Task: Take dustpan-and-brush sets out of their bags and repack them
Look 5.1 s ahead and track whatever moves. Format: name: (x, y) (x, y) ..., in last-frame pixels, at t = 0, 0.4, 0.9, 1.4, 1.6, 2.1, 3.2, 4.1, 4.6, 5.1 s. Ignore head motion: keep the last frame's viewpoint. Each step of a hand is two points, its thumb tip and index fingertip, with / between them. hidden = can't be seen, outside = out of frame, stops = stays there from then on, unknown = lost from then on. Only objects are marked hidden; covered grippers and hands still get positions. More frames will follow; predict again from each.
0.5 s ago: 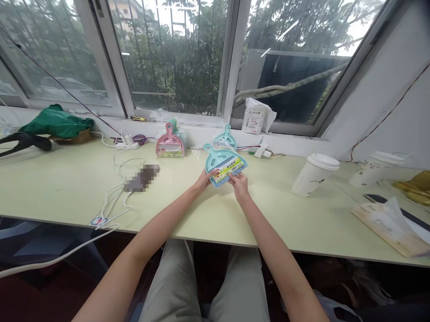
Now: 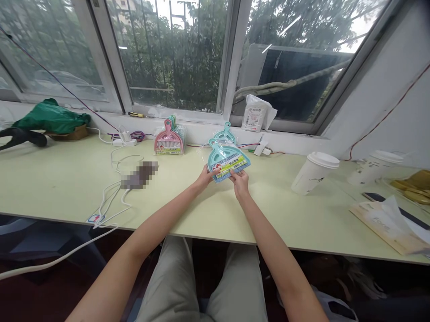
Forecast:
teal dustpan-and-brush set: (227, 160) (227, 161) (231, 163) (229, 162) (232, 162) (230, 162) (214, 161) (214, 170) (215, 169) (218, 169)
clear plastic bag: (222, 156) (222, 159) (226, 161) (225, 162) (229, 163) (227, 165) (214, 165) (214, 171) stops
left hand: (220, 169)/(218, 162) (222, 172)/(216, 165) (228, 177)/(219, 166) (223, 170)/(220, 164) (227, 175)/(227, 169) unknown
right hand: (230, 169)/(234, 166) (234, 167)/(237, 162) (238, 167)/(240, 166) (235, 167)/(237, 165) (239, 166)/(240, 165) (237, 167)/(238, 166) (239, 175)/(236, 173) (233, 171)/(230, 174) (234, 170)/(230, 168) (237, 170)/(232, 169)

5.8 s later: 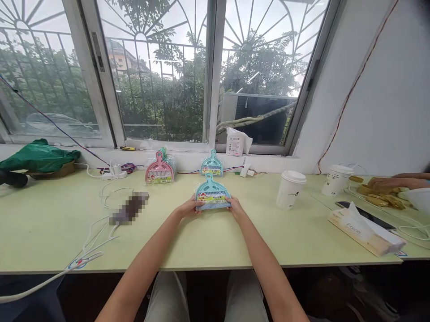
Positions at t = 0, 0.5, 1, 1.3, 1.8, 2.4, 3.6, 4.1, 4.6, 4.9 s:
teal dustpan-and-brush set: (212, 194) (217, 189) (212, 188) (214, 186) (214, 188) (213, 171) (214, 165) stops
clear plastic bag: (212, 194) (217, 189) (212, 188) (214, 186) (214, 188) (213, 171) (214, 165) stops
left hand: (206, 202)/(202, 193) (207, 196)/(207, 196) (199, 193)/(202, 189) (199, 193)/(200, 189) (199, 195)/(199, 191) (201, 178)/(202, 176) (203, 172)/(203, 170) (204, 170)/(203, 168) stops
right hand: (224, 197)/(225, 197) (227, 194)/(229, 195) (223, 192)/(224, 190) (220, 197)/(225, 190) (225, 195)/(227, 190) (223, 178)/(223, 173) (224, 174)/(226, 163) (224, 171)/(226, 164) (223, 169)/(226, 162) (223, 168)/(226, 163)

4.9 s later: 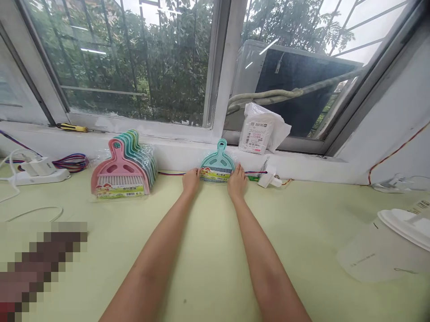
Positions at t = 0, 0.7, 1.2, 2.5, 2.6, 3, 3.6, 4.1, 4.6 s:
pink dustpan: (120, 174) (120, 174) (120, 174) (120, 174) (124, 174) (145, 187) (194, 220) (196, 220) (206, 233)
pink brush with white bristles: (120, 175) (120, 175) (120, 175) (120, 175) (124, 177) (145, 189) (197, 220) (199, 220) (209, 235)
colorful label card: (120, 190) (120, 190) (120, 190) (120, 190) (125, 192) (147, 202) (209, 229) (211, 241) (226, 260)
clear plastic bag: (120, 174) (120, 174) (120, 174) (120, 174) (124, 174) (144, 188) (194, 222) (199, 225) (207, 234)
left hand: (200, 169)/(199, 175) (199, 174)/(197, 174) (183, 213)/(189, 205) (128, 204)/(127, 192) (101, 191)/(80, 186) unknown
right hand: (234, 172)/(239, 164) (235, 175)/(245, 164) (221, 214)/(217, 208) (221, 250)/(212, 239) (221, 247)/(211, 237) (221, 240)/(211, 230) (252, 249)/(241, 224) (224, 235)/(222, 239) (227, 236)/(233, 234)

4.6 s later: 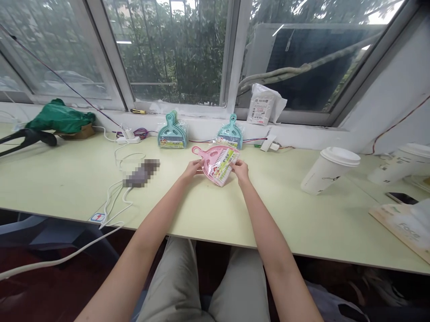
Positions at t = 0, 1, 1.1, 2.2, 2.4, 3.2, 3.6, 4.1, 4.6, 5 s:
pink dustpan: (217, 164) (219, 166) (224, 162) (210, 164) (215, 167) (215, 162) (199, 156) (208, 173) (230, 176) (228, 175)
pink brush with white bristles: (218, 165) (220, 166) (226, 162) (210, 166) (215, 170) (216, 167) (221, 164) (244, 179) (230, 179) (228, 176)
colorful label card: (225, 167) (229, 166) (233, 162) (261, 168) (271, 169) stops
clear plastic bag: (217, 162) (182, 157) (181, 157) (157, 160) stops
left hand: (206, 159)/(207, 164) (178, 153)/(179, 154) unknown
right hand: (228, 162)/(231, 163) (230, 163)/(233, 160) (235, 161)/(239, 159) (258, 166)/(249, 164) (229, 160)/(227, 162) (220, 155)/(222, 159) (226, 153)/(228, 156) (239, 172)/(245, 173) (227, 173)/(228, 174) (222, 173)/(221, 173)

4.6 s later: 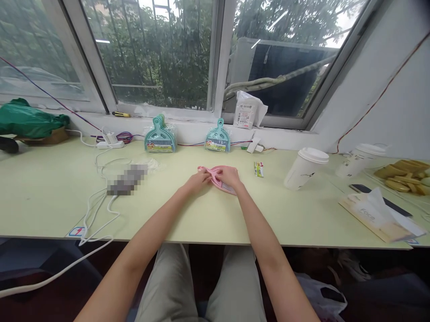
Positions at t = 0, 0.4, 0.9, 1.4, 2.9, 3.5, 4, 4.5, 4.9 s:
pink dustpan: (220, 178) (219, 178) (219, 176) (220, 175) (199, 165) (193, 165) (196, 164) (200, 162) (212, 163)
pink brush with white bristles: (221, 181) (219, 178) (219, 177) (219, 176) (200, 168) (194, 167) (198, 166) (201, 164) (213, 164)
colorful label card: (259, 169) (259, 169) (259, 169) (259, 169) (237, 165) (222, 171) (208, 166) (206, 164) (218, 164)
left hand: (210, 177)/(210, 181) (202, 177)/(207, 175) (204, 177)/(210, 177) (208, 179)/(211, 177) (195, 165)/(189, 164) (189, 164)/(182, 163) unknown
right hand: (218, 175)/(218, 177) (213, 175)/(212, 176) (214, 175)/(213, 176) (215, 175)/(212, 177) (239, 169)/(239, 172) (218, 174)/(218, 170) (202, 168)/(206, 161) (208, 166)/(212, 161) (217, 168)/(221, 164)

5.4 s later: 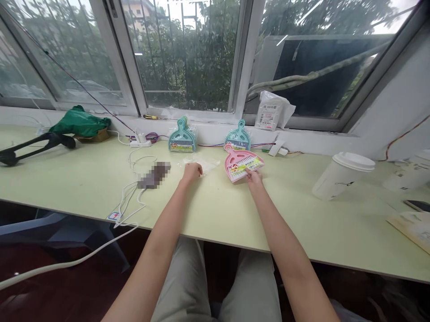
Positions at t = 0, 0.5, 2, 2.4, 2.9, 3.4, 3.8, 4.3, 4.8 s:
pink dustpan: (241, 164) (238, 167) (219, 172) (227, 165) (226, 160) (227, 160) (229, 156) (225, 158) (231, 156)
pink brush with white bristles: (241, 165) (240, 168) (221, 173) (228, 166) (227, 161) (229, 161) (231, 157) (227, 159) (232, 157)
colorful label card: (245, 165) (245, 168) (227, 172) (233, 167) (233, 164) (234, 163) (236, 160) (233, 160) (236, 161)
clear plastic bag: (203, 165) (206, 166) (205, 160) (209, 154) (213, 152) (215, 154) (215, 149) (219, 154) (226, 156)
left hand: (198, 172)/(204, 172) (201, 172)/(207, 172) (202, 162)/(204, 162) (212, 158)/(204, 150) (217, 163)/(218, 158) (217, 162)/(223, 165) (214, 160)/(216, 150) (215, 162)/(221, 165) (224, 162)/(225, 158)
right hand: (244, 169)/(250, 167) (244, 170)/(248, 167) (228, 174)/(230, 169) (233, 169)/(236, 166) (233, 167)/(236, 164) (234, 165)/(238, 162) (238, 162)/(243, 157) (232, 162)/(235, 160) (236, 163)/(240, 159)

